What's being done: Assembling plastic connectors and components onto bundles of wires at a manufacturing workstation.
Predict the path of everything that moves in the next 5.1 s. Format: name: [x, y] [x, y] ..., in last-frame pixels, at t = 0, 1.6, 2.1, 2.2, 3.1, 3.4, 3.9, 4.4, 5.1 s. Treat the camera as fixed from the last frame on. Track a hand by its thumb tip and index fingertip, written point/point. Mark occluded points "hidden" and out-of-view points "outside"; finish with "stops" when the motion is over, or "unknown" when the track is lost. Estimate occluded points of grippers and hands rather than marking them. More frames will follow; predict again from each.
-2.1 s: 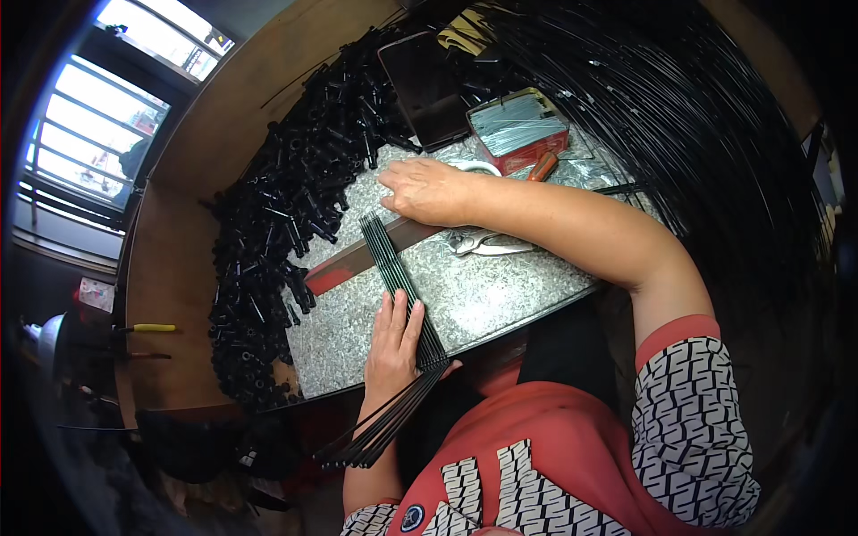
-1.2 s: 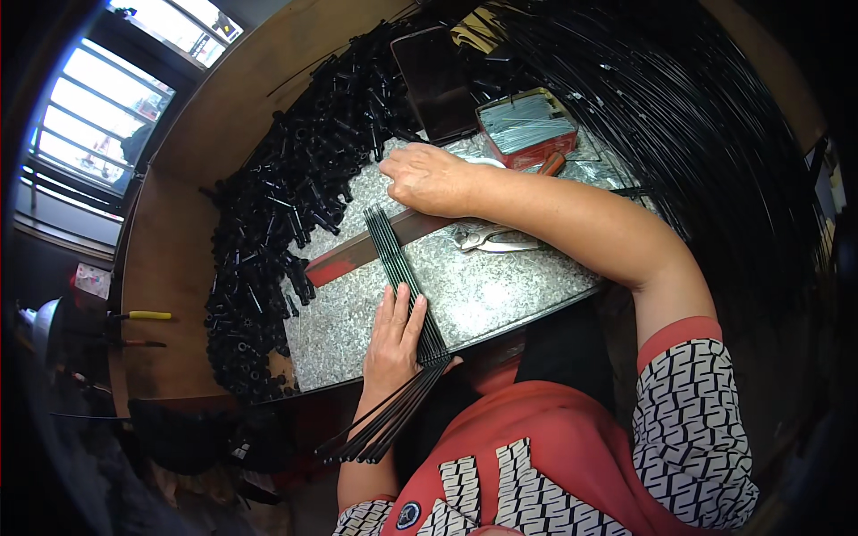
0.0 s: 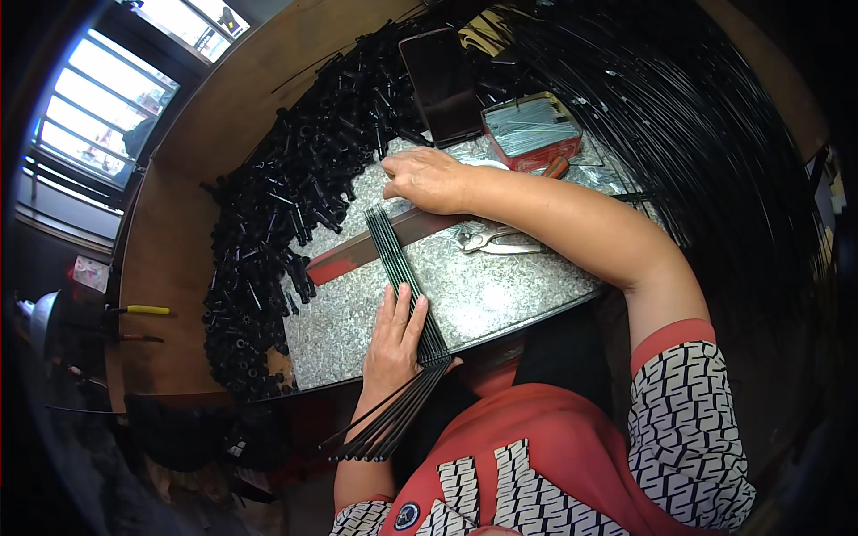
bundle of black metal ribs: hidden hidden [429, 338] [429, 338] [430, 337] [431, 337] [432, 336] [437, 332] [452, 329]
right hand: [400, 195]/[399, 196] [401, 201]/[403, 198] [400, 200]/[403, 197] [400, 201]/[400, 197] [383, 202]/[389, 194] [392, 201]/[394, 200] [395, 201]/[395, 199] [400, 200]/[394, 199] [424, 184]/[397, 187]

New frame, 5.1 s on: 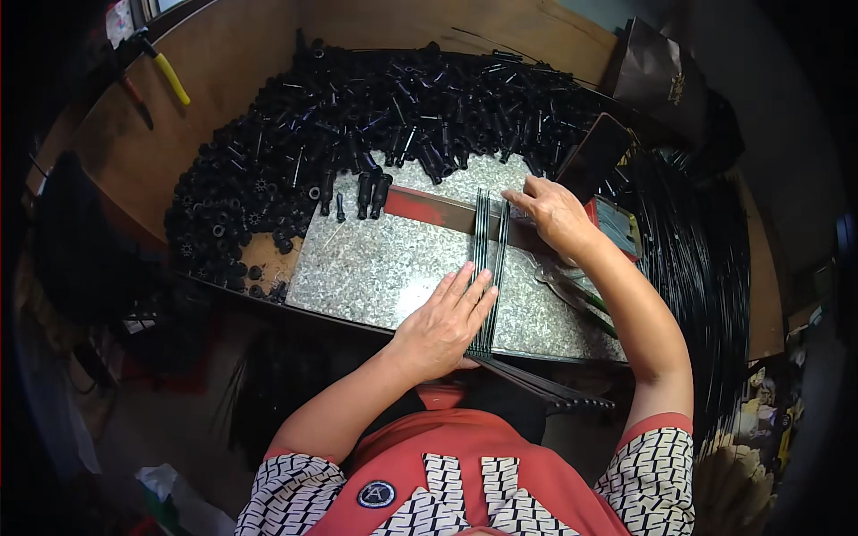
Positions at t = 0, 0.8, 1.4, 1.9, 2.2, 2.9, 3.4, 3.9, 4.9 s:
bundle of black metal ribs: [484, 332] [494, 332] [504, 299] [505, 272] [505, 273] [492, 293] [482, 299] [480, 303] [485, 321]
orange-handled pliers: [126, 80] [126, 80] [126, 80] [126, 80] [122, 81] hidden [585, 374] [560, 375] [572, 270]
left hand: [473, 356]/[490, 288] [487, 363]/[503, 293] [507, 365]/[515, 293] [502, 359]/[510, 286] [502, 362]/[511, 290] [492, 358]/[498, 288] [474, 354]/[498, 293] [482, 360]/[491, 297] [473, 354]/[500, 295]
right hand: [533, 208]/[508, 192] [607, 223]/[591, 201] [393, 27]/[388, 12] [152, 86]/[174, 67] [144, 94]/[152, 96] outside [595, 374]/[574, 379] [569, 369]/[551, 382] [586, 309]/[574, 299]

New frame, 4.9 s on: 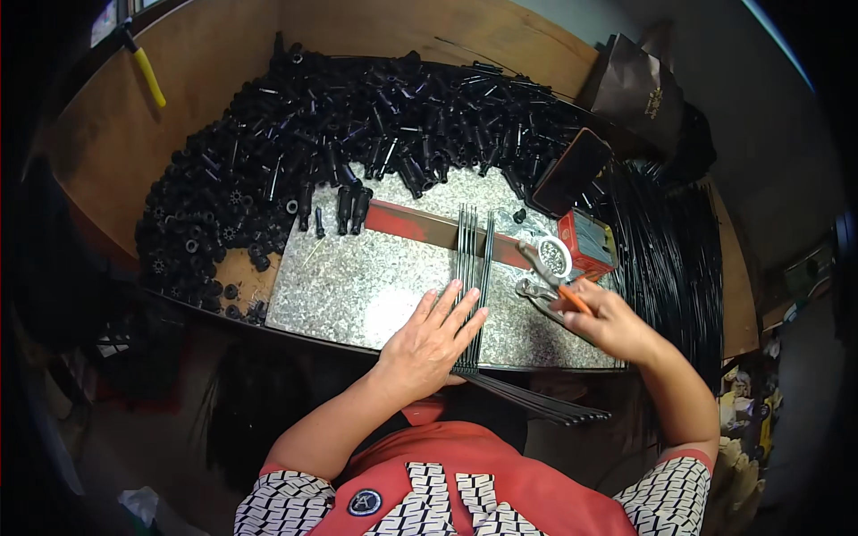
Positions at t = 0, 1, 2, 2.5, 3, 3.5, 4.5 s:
bundle of black metal ribs: [469, 335] hidden hidden hidden [479, 347] [481, 337] [486, 318]
orange-handled pliers: [556, 284] [515, 228] [512, 226] [510, 225] [518, 221] [514, 219] [326, 7]
right hand: [570, 321]/[557, 311] [538, 249]/[532, 257] [535, 245]/[534, 257] [533, 242]/[533, 254] [543, 243]/[539, 234] [531, 230]/[542, 241] [389, 20]/[392, 36]

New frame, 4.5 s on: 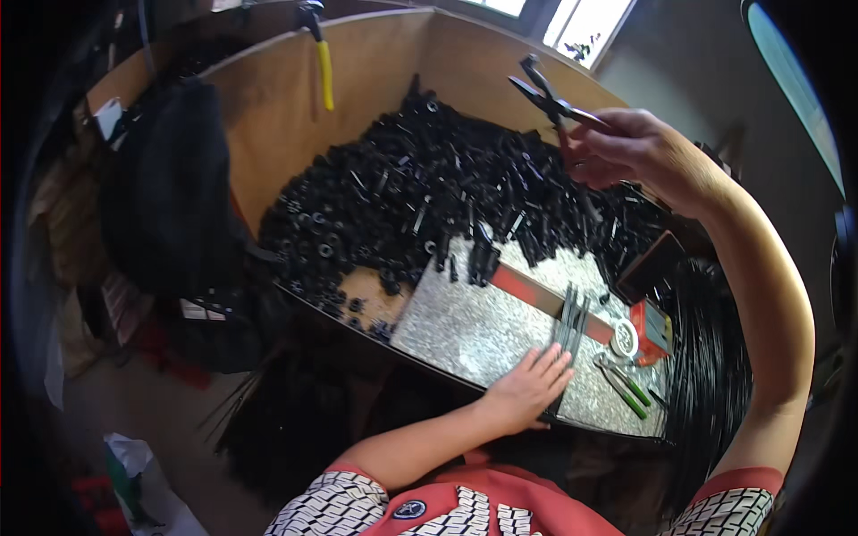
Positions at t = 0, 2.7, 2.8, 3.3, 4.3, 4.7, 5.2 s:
bundle of black metal ribs: [562, 375] [536, 387] [535, 387] [533, 389] hidden hidden hidden
orange-handled pliers: [556, 114] [305, 48] stops
thin silver wire pin: hidden hidden hidden [655, 309] [570, 290] stops
left hand: [544, 425]/[569, 367] [530, 419]/[557, 370] [530, 419]/[556, 370] [522, 418]/[556, 367] unknown
right hand: [578, 132]/[564, 137] [654, 331]/[651, 331] [654, 332]/[651, 333] [660, 323]/[658, 315] [582, 301]/[580, 298] [581, 300]/[579, 296] unknown

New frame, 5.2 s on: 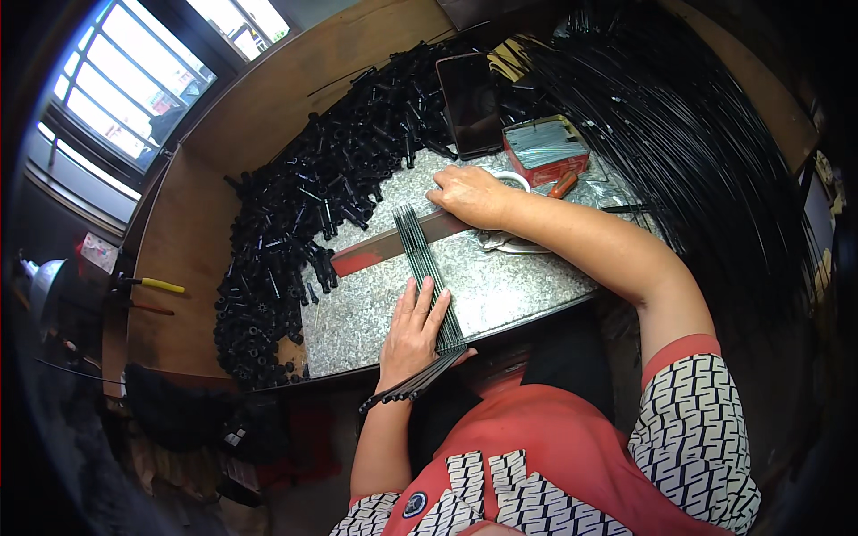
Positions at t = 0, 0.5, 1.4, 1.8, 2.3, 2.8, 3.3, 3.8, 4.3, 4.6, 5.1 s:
bundle of black metal ribs: hidden [448, 327] hidden hidden hidden hidden [449, 326] [435, 322] [396, 350] [403, 352] [401, 357]
thin silver wire pin: hidden hidden hidden hidden hidden hidden hidden hidden hidden [453, 321] [432, 336]

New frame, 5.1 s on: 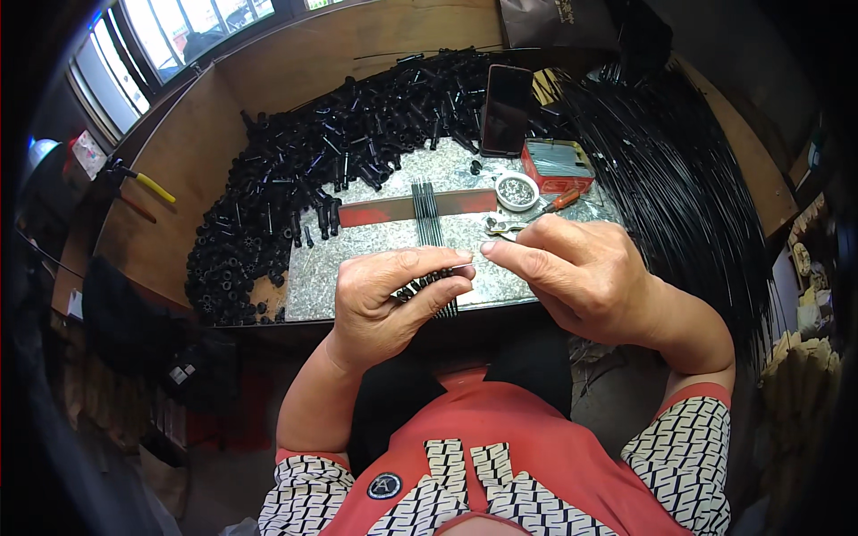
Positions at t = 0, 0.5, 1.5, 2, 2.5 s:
bundle of black metal ribs: [434, 279] [434, 275] [440, 279] [433, 260] [466, 274]
thin silver wire pin: [472, 263] [479, 257] [481, 274] [423, 300] [427, 205]
left hand: [464, 284]/[465, 257] [460, 279]/[462, 255] [489, 318]/[484, 269] [486, 328]/[484, 277] [464, 330]/[468, 263]
right hand: [530, 264]/[493, 244] [536, 257]/[507, 240] [535, 274]/[506, 254] [475, 303]/[451, 270] [486, 205]/[484, 186]

